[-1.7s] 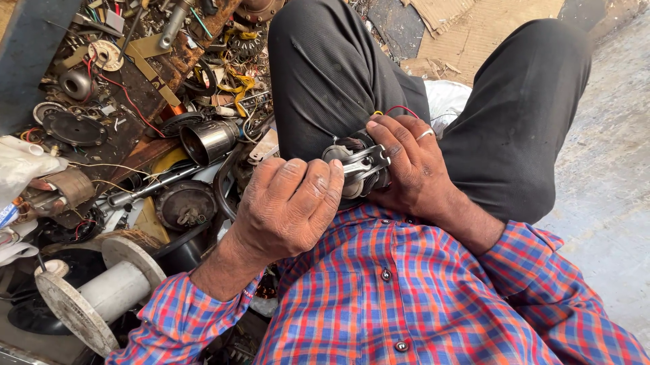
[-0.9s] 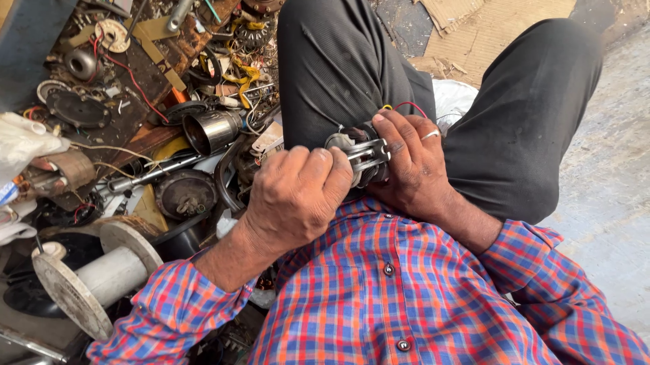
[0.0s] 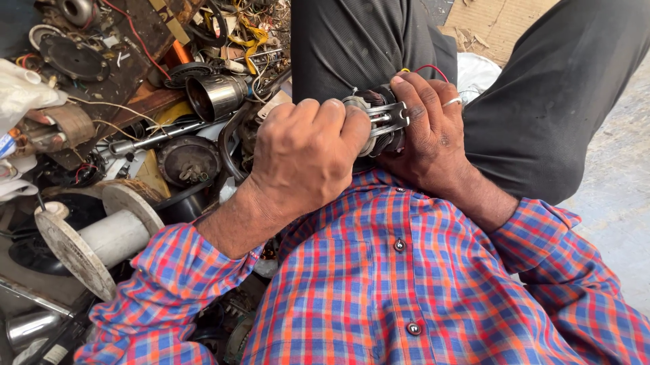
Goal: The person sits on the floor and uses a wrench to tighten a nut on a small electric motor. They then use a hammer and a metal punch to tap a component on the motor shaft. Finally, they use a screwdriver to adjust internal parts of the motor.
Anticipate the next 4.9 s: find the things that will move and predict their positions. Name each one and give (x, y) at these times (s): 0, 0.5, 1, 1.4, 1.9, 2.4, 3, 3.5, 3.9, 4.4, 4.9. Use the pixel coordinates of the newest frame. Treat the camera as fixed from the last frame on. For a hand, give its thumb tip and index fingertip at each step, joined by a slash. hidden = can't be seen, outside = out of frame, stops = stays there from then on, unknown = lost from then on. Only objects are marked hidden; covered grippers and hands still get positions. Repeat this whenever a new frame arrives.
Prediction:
screwdriver: (370, 120) (365, 134) (363, 127) (357, 129) (363, 128) (360, 128) (366, 126) (365, 127) (366, 116) (381, 124) (363, 111)
left hand: (349, 123)/(344, 120) (357, 135)/(348, 117) (345, 120)/(351, 107) (343, 132)/(335, 133) (346, 127)/(349, 110) (346, 129)/(335, 132) (348, 126)/(344, 111) (353, 130)/(342, 137) (350, 126)/(357, 100) (362, 125)/(362, 107) (354, 123)/(352, 110)
right hand: (369, 136)/(396, 80) (370, 137)/(394, 78) (369, 135)/(397, 83) (369, 131)/(394, 85) (370, 137)/(393, 82) (372, 134)/(393, 85) (369, 137)/(392, 77) (371, 132)/(392, 73) (380, 136)/(400, 69) stops

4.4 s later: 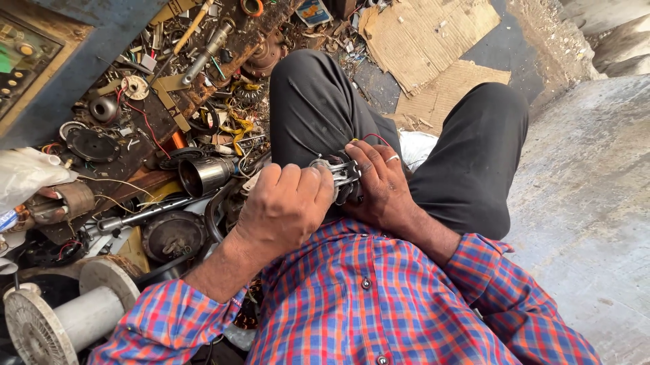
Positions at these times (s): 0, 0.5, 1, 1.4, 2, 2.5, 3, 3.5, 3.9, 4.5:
screwdriver: (334, 181) (319, 172) (336, 182) (337, 178) (327, 180) (336, 183) (322, 194) (325, 186) (335, 184) (340, 191)
left hand: (320, 183)/(318, 170) (312, 181)/(311, 172) (321, 180)/(327, 160) (321, 186)/(315, 184) (315, 190)/(315, 174) (325, 187)/(325, 172) (311, 193)/(310, 190) (311, 191)/(312, 176) (321, 180)/(323, 165) (318, 194)/(314, 185)
right hand: (337, 192)/(346, 142) (337, 193)/(346, 140) (334, 194)/(344, 140) (334, 196)/(343, 141) (335, 198)/(344, 146) (334, 198)/(347, 147) (339, 200)/(341, 155) (340, 200)/(349, 150) (339, 198)/(348, 148) (337, 198)/(348, 154)

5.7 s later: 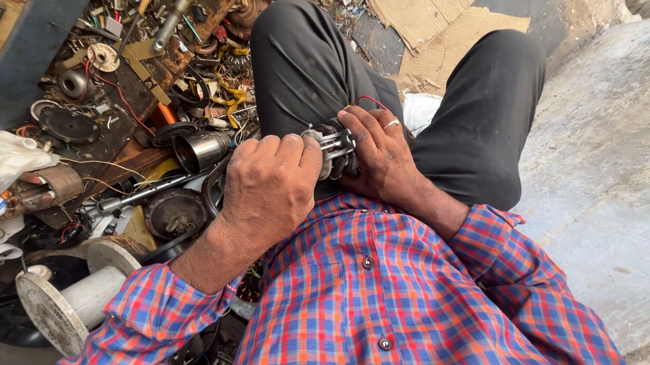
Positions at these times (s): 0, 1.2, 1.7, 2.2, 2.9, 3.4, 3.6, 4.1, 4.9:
small electric motor with wires: (337, 151) (329, 143) (353, 128) (367, 137) (336, 137) (349, 152) (350, 151) (347, 152) (345, 157)
screwdriver: (323, 148) hidden hidden (326, 93) (303, 114) (335, 145) (337, 149) (334, 151) (335, 158)
left hand: (306, 156)/(305, 139) (309, 129)/(302, 128) (340, 61)/(335, 52) (343, 44)/(333, 48) (296, 117)/(295, 111) (322, 154)/(320, 133) (323, 154)/(323, 134) (320, 156)/(314, 143) (313, 154)/(300, 168)
right hand: (339, 167)/(341, 114) (343, 173)/(342, 114) (353, 129)/(347, 74) unknown

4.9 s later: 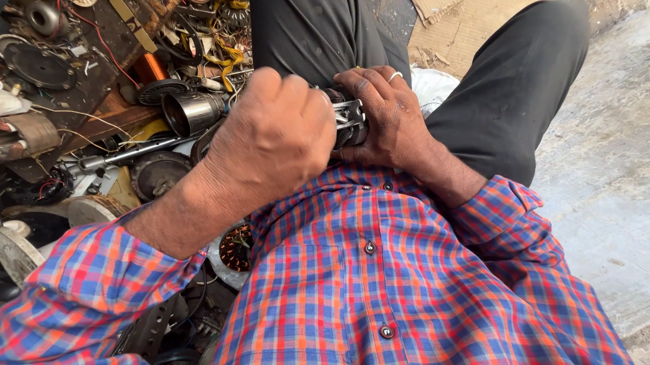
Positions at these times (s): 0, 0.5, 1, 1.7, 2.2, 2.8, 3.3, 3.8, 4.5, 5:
small electric motor with wires: (346, 122) (345, 122) (342, 121) (351, 117) (352, 125) (353, 109) (360, 110) (343, 124) stops
screwdriver: (336, 121) (334, 118) (322, 121) (345, 117) (345, 130) (340, 90) (352, 104) (327, 131) (335, 129) (334, 123)
left hand: (313, 115)/(297, 129) (316, 119)/(308, 111) (306, 129)/(305, 124) (323, 119)/(318, 105) (327, 126)/(319, 127) (319, 103)/(329, 89) (336, 118)/(326, 114) (331, 136)/(320, 123) (331, 138)/(314, 144) (330, 133)/(313, 138)
right hand: (331, 152)/(338, 77) (326, 150)/(342, 80) (333, 149)/(345, 80) (332, 142)/(345, 78) (335, 145)/(342, 81) (340, 155)/(345, 70) (337, 150)/(344, 73) (325, 161)/(342, 82) stops

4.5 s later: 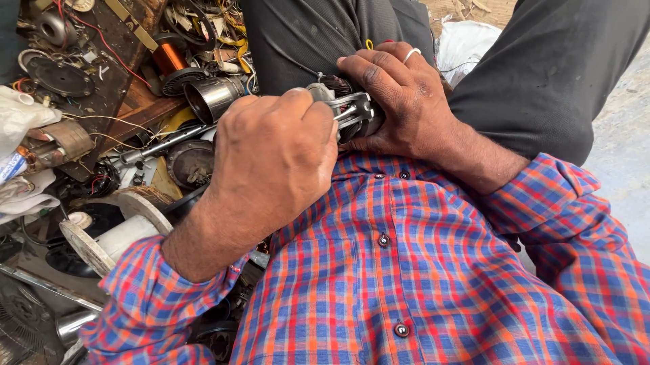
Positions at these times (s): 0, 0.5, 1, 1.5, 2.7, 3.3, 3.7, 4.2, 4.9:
small electric motor with wires: (348, 109) (347, 112) (345, 116) (349, 112) (358, 109) (350, 107) (365, 112) (346, 102) (343, 101)
screwdriver: (336, 118) (335, 110) (336, 124) (331, 123) (352, 112) (327, 100) (337, 98) (299, 84) (304, 70)
left hand: (333, 127)/(313, 136) (331, 122)/(313, 130) (337, 134)/(315, 143) (335, 134)/(321, 124) (334, 129)/(321, 134) (317, 111)/(313, 105) (349, 108)/(337, 96) (319, 99)/(321, 89) (316, 80)/(320, 66)
right hand: (337, 147)/(343, 64) (334, 149)/(340, 64) (331, 139)/(344, 70) (340, 143)/(347, 62) (346, 136)/(348, 66) (342, 146)/(349, 59) (341, 136)/(343, 63) (358, 114)/(362, 90) (350, 150)/(339, 60)

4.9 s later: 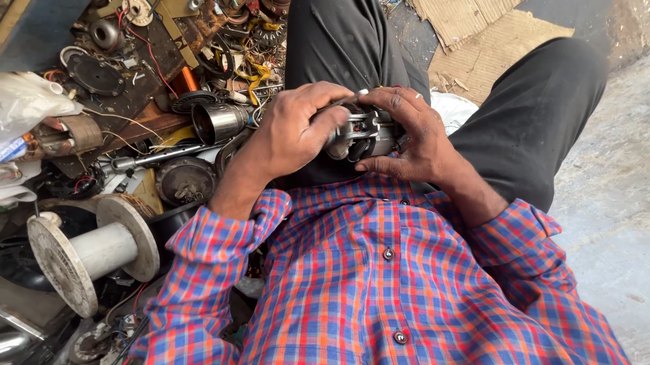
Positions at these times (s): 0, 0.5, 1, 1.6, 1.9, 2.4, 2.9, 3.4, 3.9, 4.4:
small electric motor with wires: (364, 132) (374, 135) (374, 136) (373, 139) stops
screwdriver: (336, 102) (353, 135) (357, 134) (360, 139) (354, 135) (349, 132) (356, 138) (358, 143) (354, 139) (351, 143)
left hand: (345, 112)/(349, 102) (337, 138)/(333, 129) (340, 137)/(341, 124) (340, 145)/(339, 142) (336, 141)/(335, 138) (338, 133)/(329, 139) (342, 138)/(341, 125) (334, 143)/(324, 147) (337, 141)/(332, 142) (337, 135)/(341, 117)

